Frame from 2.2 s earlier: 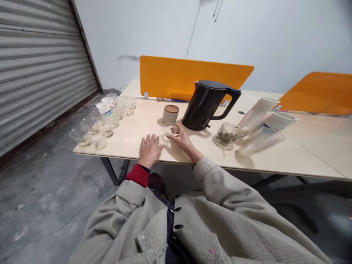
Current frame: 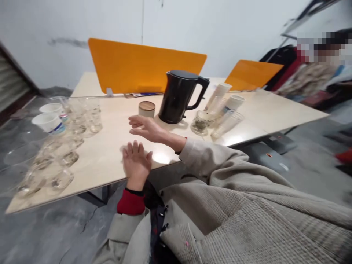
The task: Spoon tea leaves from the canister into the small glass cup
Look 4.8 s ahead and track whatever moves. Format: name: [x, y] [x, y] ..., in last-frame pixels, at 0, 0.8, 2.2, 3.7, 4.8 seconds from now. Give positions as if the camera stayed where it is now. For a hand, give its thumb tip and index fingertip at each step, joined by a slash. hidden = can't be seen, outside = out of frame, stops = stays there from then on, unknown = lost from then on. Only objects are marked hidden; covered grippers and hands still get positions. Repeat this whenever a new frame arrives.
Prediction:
clear plastic cup: hidden [234, 120] [160, 128] stops
grey ceramic tea canister: [146, 111] [146, 111] [146, 111] [156, 98] [157, 150]
round wooden lid: [147, 106] [147, 106] [147, 106] [160, 86] [160, 144]
left hand: [149, 151]/[141, 144] [148, 149]/[139, 143] [150, 151]/[141, 143] [150, 152]/[144, 144] [167, 157]/[152, 136]
right hand: [128, 132]/[126, 121] [238, 117]/[231, 117] [160, 130]/[159, 134] [153, 95]/[156, 76] [152, 155]/[154, 132]

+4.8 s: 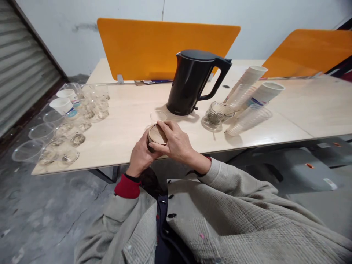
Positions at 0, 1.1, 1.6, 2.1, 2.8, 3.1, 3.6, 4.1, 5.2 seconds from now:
grey ceramic tea canister: [155, 141] [163, 139] [162, 138] [162, 139] [162, 139] [163, 141] [163, 145] stops
round wooden lid: [157, 135] [193, 117] [196, 131] stops
long gold spoon: [214, 134] hidden [217, 127] [223, 111] [214, 125] [183, 138] [171, 142] [169, 147] [191, 122]
left hand: [164, 150]/[152, 126] [169, 149]/[155, 128] [170, 148]/[155, 128] [169, 148]/[155, 128] [169, 150]/[154, 129] [170, 152]/[154, 130] [173, 153]/[154, 132] stops
right hand: [147, 145]/[154, 123] [180, 122]/[189, 105] [211, 122]/[216, 119] [231, 104]/[226, 111] [240, 127]/[229, 125] [200, 134]/[192, 134] [183, 132]/[178, 133] [182, 138]/[176, 139] [208, 108]/[203, 115]

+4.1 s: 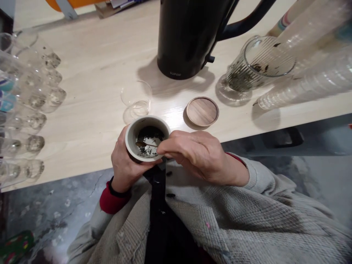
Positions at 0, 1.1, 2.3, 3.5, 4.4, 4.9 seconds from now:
grey ceramic tea canister: [147, 140] [151, 138] [150, 135] [147, 132] [143, 139] [144, 136]
round wooden lid: [202, 111] [202, 111] [202, 111] [202, 111] [142, 143] [141, 140]
long gold spoon: [156, 146] [191, 106] [155, 89] [230, 111] stops
left hand: [161, 157]/[131, 125] [162, 157]/[131, 125] [160, 153]/[131, 124] [156, 148]/[128, 122] [159, 149]/[132, 122] [158, 152]/[131, 121]
right hand: [168, 153]/[157, 159] [239, 93]/[218, 105] [163, 95]/[154, 99] [261, 104]/[276, 82] [127, 172]/[127, 118] [133, 161]/[125, 122]

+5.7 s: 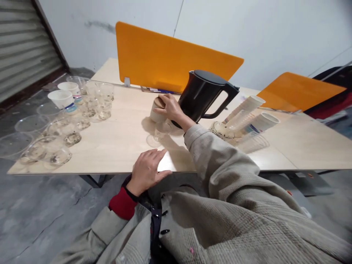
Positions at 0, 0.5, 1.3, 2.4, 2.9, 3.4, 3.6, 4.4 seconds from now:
black electric kettle: [199, 98] [199, 98] [199, 98] hidden [211, 130] [215, 142] [216, 144] [211, 144]
left hand: [172, 172]/[166, 150] [172, 173]/[167, 150] [170, 169]/[166, 153] [168, 166]/[165, 152] [193, 162]/[177, 134] [219, 173]/[199, 149] [220, 172]/[201, 151] [210, 165]/[198, 149]
right hand: [152, 111]/[155, 97] [152, 111]/[155, 96] [153, 141]/[156, 121] unknown

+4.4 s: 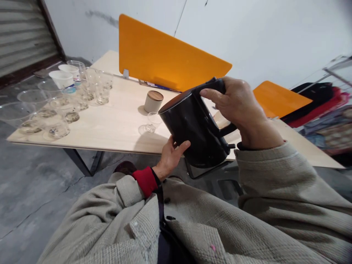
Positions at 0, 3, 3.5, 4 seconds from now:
black electric kettle: [195, 128] hidden [185, 92] [185, 92]
left hand: [191, 140]/[185, 132] [141, 136]/[135, 124] [142, 135]/[137, 125] [138, 128]/[133, 121]

